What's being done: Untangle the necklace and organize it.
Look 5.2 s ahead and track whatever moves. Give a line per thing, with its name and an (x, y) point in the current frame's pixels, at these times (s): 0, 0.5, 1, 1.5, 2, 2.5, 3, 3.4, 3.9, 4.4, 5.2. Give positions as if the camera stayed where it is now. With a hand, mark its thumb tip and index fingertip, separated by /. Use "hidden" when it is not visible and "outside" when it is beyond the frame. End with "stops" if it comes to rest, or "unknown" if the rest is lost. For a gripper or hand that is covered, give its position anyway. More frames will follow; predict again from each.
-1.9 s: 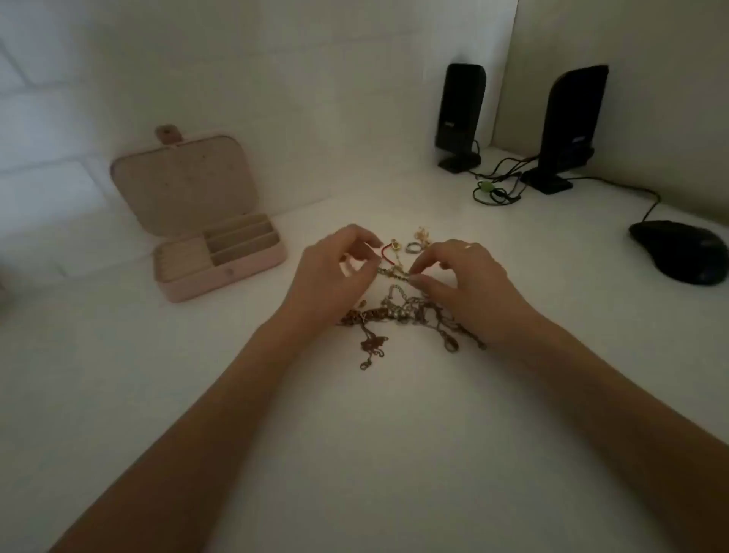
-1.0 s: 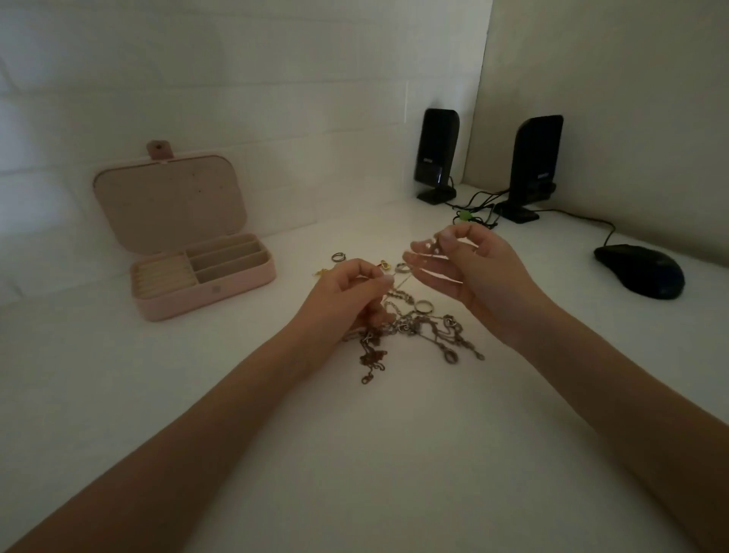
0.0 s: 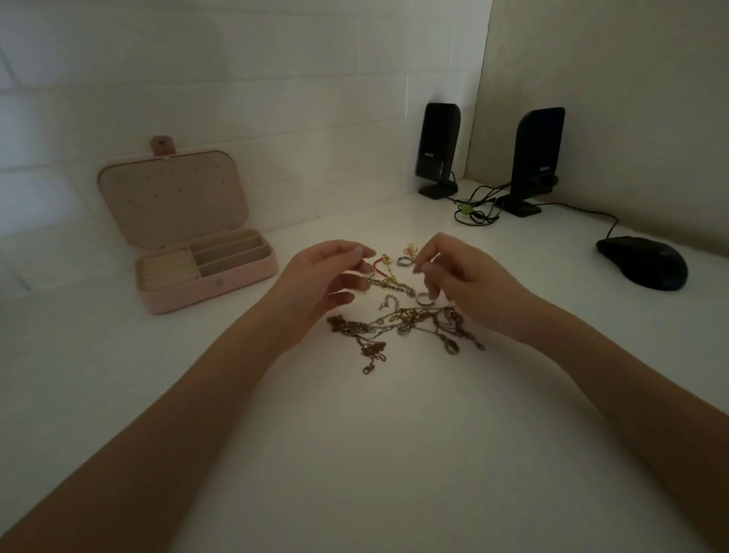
thin gold chain bracelet: (399, 282) (429, 264) (458, 248) (571, 245) (558, 257) (542, 267) (542, 277) stops
tangled silver necklaces: (401, 327) (401, 327) (401, 327) (401, 327) (401, 327) (401, 327) (401, 327) (409, 326) (389, 325) (394, 331) (392, 340)
left hand: (363, 255)/(377, 256) (419, 276)/(431, 268) (404, 262)/(418, 284) (506, 267)/(512, 270) (495, 282)/(500, 285) (508, 306)/(505, 285) (437, 282)/(448, 278) (405, 320)/(404, 308) (394, 272)/(387, 281) (377, 254)/(382, 270) (397, 276)/(399, 288)
right hand: (422, 262)/(415, 271) (421, 217)/(412, 221) (493, 220)/(484, 226) (558, 227)/(558, 229) (550, 240)/(555, 239) (558, 241)/(557, 242) (512, 223)/(513, 228) (402, 312)/(406, 306) (407, 274)/(407, 274) (407, 267)/(402, 277) (426, 260)/(417, 267)

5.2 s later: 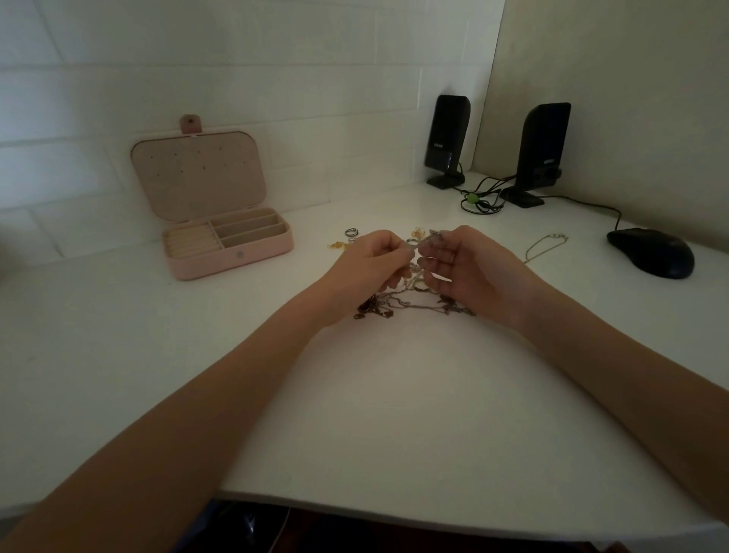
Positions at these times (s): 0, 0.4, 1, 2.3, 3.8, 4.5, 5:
tangled silver necklaces: (404, 296) (401, 297) (403, 296) (401, 293) (404, 272) (384, 223) (319, 253)
left hand: (407, 251)/(408, 261) (408, 246)/(414, 256) (410, 235)/(401, 255) (409, 230)/(425, 233) (418, 232)/(431, 238) (383, 167)/(401, 177) (376, 207)/(380, 198)
right hand: (434, 237)/(426, 242) (423, 234)/(417, 257) (436, 222)/(427, 244) (406, 259)/(403, 259) (443, 49)/(432, 56) outside outside/(536, 15)

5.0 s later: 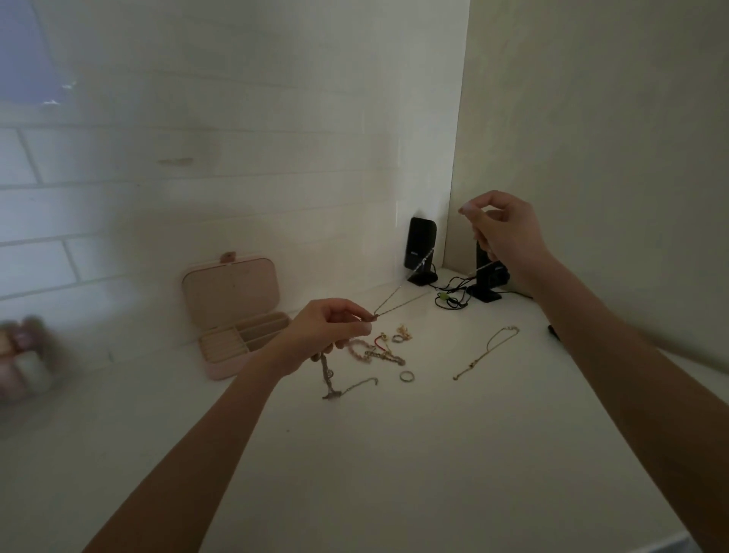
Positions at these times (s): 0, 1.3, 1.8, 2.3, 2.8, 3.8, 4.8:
tangled silver necklaces: (334, 367) (352, 383) (356, 389) (368, 389) (366, 387) (363, 392) (375, 394)
left hand: (370, 327)/(372, 321) (369, 329)/(366, 338) (363, 355)/(358, 365) (369, 370)/(358, 379) (346, 358)/(352, 321) (370, 357)/(363, 313) (336, 363)/(344, 303)
right hand: (465, 204)/(462, 212) (368, 342)/(366, 348) (398, 325)/(399, 333) (414, 314)/(408, 316) (418, 331)/(409, 321) (363, 367)/(367, 373) (408, 329)/(402, 330)

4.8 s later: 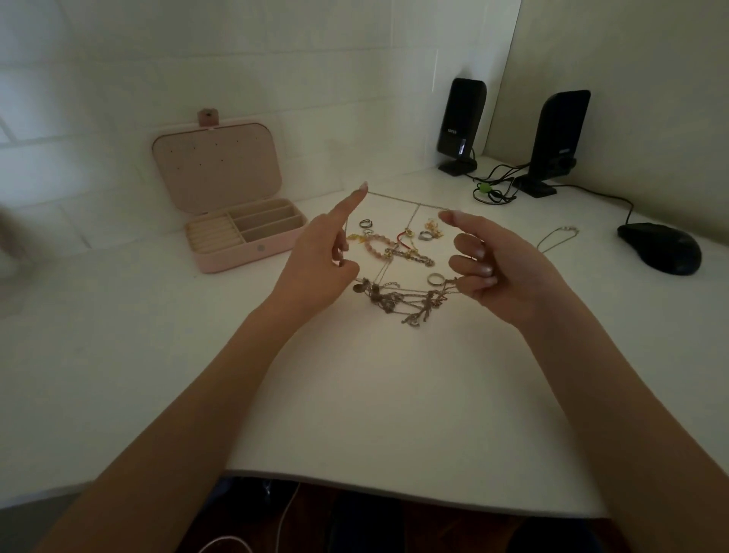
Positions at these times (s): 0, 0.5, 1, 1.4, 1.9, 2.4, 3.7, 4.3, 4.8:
tangled silver necklaces: (399, 299) (392, 304) (388, 315) (390, 307) (407, 301) (399, 310) (389, 315) (401, 308) (405, 302)
left hand: (350, 260)/(363, 181) (352, 256)/(366, 176) (377, 256)/(377, 166) (384, 265)/(351, 163) (394, 269)/(362, 172) (408, 285)/(383, 202) (394, 216)/(367, 177) (392, 282)/(364, 202) (401, 326)/(395, 237)
right hand: (450, 218)/(441, 220) (434, 236)/(419, 242) (379, 280)/(381, 288) (431, 228)/(434, 245) (471, 205)/(468, 220) (473, 196)/(465, 208) (369, 281)/(366, 280) (448, 226)/(445, 231) (481, 207)/(479, 208)

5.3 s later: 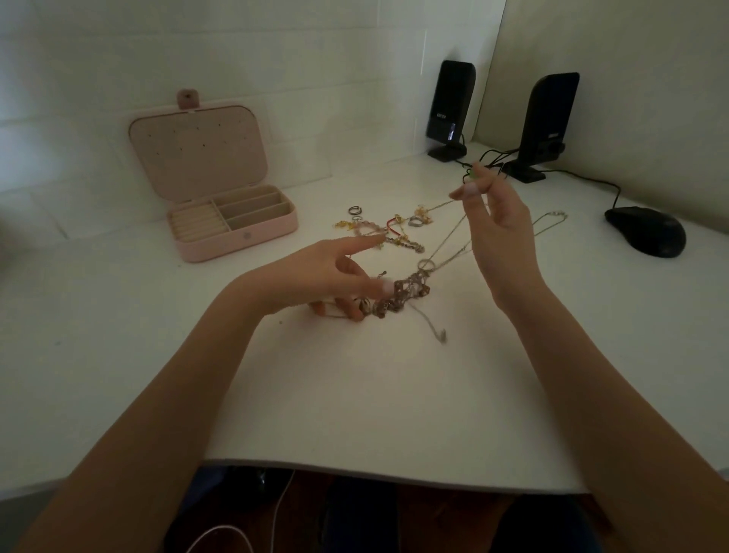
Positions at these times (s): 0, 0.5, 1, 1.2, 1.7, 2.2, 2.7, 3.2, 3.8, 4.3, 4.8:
tangled silver necklaces: (399, 293) (380, 277) (379, 275) (378, 281) (384, 279) (382, 287) (363, 287) (367, 288) (387, 286) (384, 284) (379, 280)
left hand: (407, 290)/(393, 233) (380, 258)/(380, 254) (362, 230)/(351, 195) (344, 253)/(323, 163) (325, 227)/(311, 188) (347, 224)/(337, 187) (356, 229)/(350, 186) (369, 243)/(344, 196) (359, 281)/(356, 194) (341, 268)/(336, 185) (326, 234)/(301, 151)
right hand: (466, 186)/(450, 200) (447, 188)/(448, 203) (436, 189)/(445, 181) (433, 188)/(429, 203) (458, 197)/(440, 246) (450, 240)/(427, 238) (362, 277)/(371, 275) (366, 267)/(380, 256) (434, 205)/(439, 191) (485, 220)/(486, 183) (407, 263)/(416, 267)

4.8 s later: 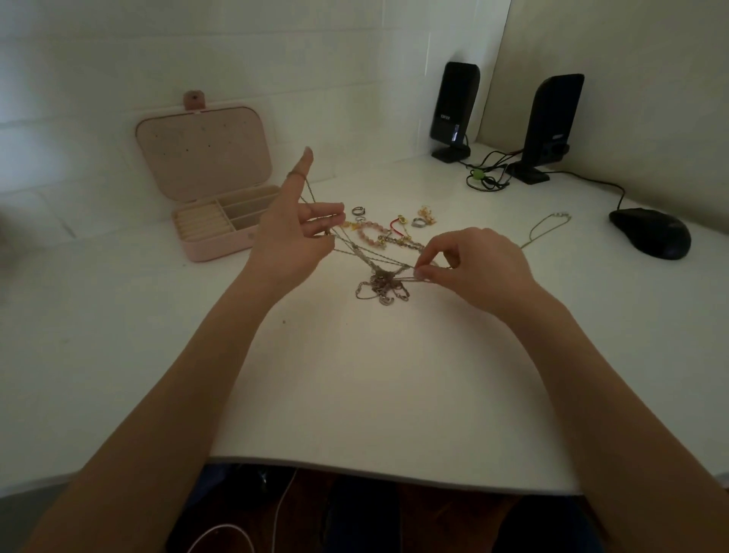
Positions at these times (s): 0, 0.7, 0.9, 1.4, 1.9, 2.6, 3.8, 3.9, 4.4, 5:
tangled silver necklaces: (383, 280) (373, 278) (383, 284) (390, 289) (385, 284) (400, 284) (390, 291) (375, 291) (340, 291) (319, 292)
left hand: (330, 235)/(306, 152) (344, 228)/(332, 182) (360, 245)/(354, 186) (381, 285)/(385, 203) (373, 270)/(371, 188) (385, 246)/(393, 251) (424, 270)/(417, 288) (403, 263)/(396, 279) (365, 262)/(371, 275) (316, 224)/(326, 247)
right hand: (410, 263)/(420, 267) (377, 296)/(390, 304) (376, 249)/(379, 223) (434, 199)/(423, 202) (410, 236)/(402, 236) (438, 191)/(412, 200) (647, 152)/(635, 147) (646, 158)/(628, 155) (559, 214)/(550, 213) (495, 278)/(488, 278)

